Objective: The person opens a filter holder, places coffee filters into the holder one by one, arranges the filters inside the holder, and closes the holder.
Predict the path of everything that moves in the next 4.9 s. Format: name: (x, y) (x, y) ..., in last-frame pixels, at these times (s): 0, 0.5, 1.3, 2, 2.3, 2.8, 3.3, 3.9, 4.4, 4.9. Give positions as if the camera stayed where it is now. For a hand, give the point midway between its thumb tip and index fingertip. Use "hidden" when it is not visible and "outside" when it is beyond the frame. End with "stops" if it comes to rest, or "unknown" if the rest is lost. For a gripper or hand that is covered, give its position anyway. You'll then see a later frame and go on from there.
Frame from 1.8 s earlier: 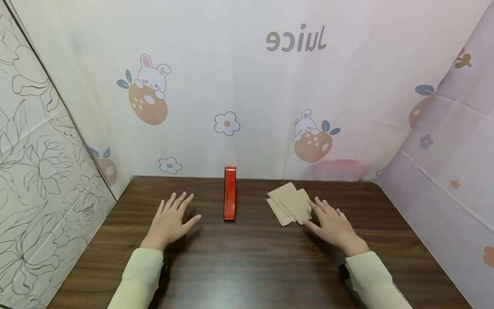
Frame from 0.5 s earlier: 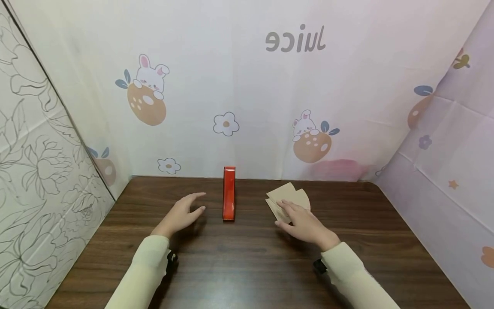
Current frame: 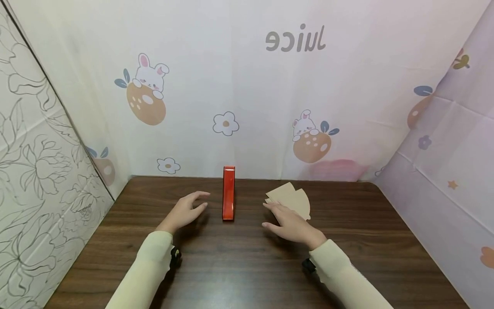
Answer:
left hand: (215, 200) (220, 199) (224, 192) (230, 184) stops
right hand: (271, 215) (259, 215) (246, 212) (239, 207) (237, 207) (234, 205) (231, 206) (232, 208) (231, 210) (233, 213)

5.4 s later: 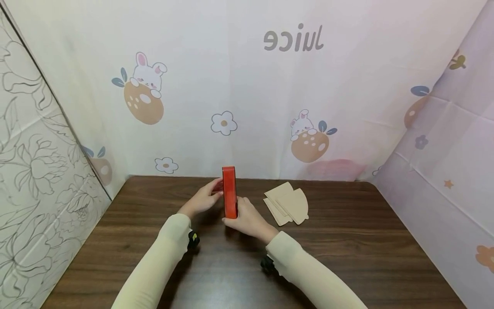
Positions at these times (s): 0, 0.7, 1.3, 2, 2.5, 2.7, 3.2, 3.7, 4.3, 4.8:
orange filter holder with translucent hinged lid: (230, 194) (231, 197) (232, 201) (234, 204) (235, 209) (237, 211) (239, 214) (240, 217) (241, 219) (244, 223)
left hand: (232, 185) (231, 189) (231, 192) (232, 197) (233, 203) (234, 207) (237, 209) (237, 211) (237, 219) (240, 224)
right hand: (232, 214) (233, 216) (237, 219) (243, 222) (247, 228) (250, 231) (254, 234) (257, 234) (261, 233) (266, 235)

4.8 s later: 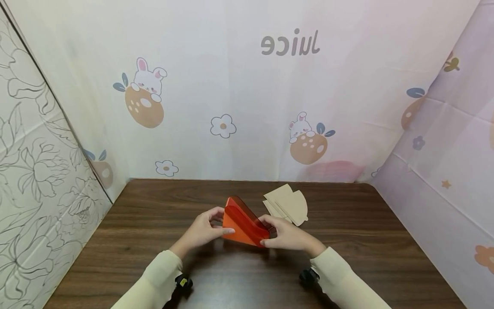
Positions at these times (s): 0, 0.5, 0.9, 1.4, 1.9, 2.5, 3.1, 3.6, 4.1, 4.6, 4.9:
orange filter holder with translucent hinged lid: (243, 225) (248, 227) (249, 229) (250, 232) (249, 235) stops
left hand: (239, 225) (242, 228) (243, 230) (243, 234) (244, 238) stops
right hand: (265, 236) (270, 235) (271, 236) (272, 239) (272, 242) (273, 244) (273, 244) (272, 243) (270, 237) (260, 229) (253, 227)

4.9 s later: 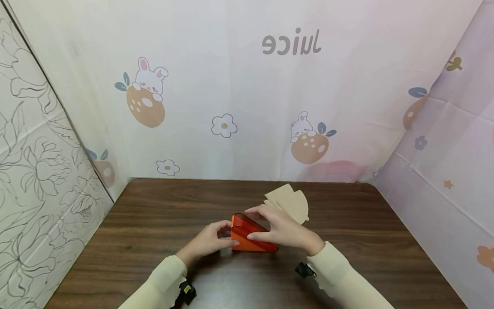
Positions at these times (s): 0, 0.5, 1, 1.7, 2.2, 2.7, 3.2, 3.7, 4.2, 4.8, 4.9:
right hand: (254, 227) (246, 225) (243, 225) (243, 225) (245, 224) (250, 222) (262, 220) (273, 217) (283, 218) (297, 221) (299, 222)

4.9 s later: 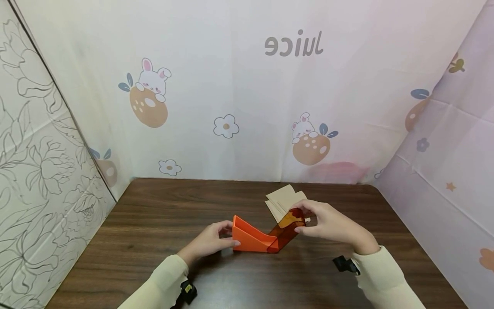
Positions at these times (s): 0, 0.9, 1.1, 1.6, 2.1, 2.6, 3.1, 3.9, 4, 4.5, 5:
right hand: (301, 223) (313, 228) (314, 229) (315, 230) (315, 230) (315, 227) (315, 219) (317, 202) stops

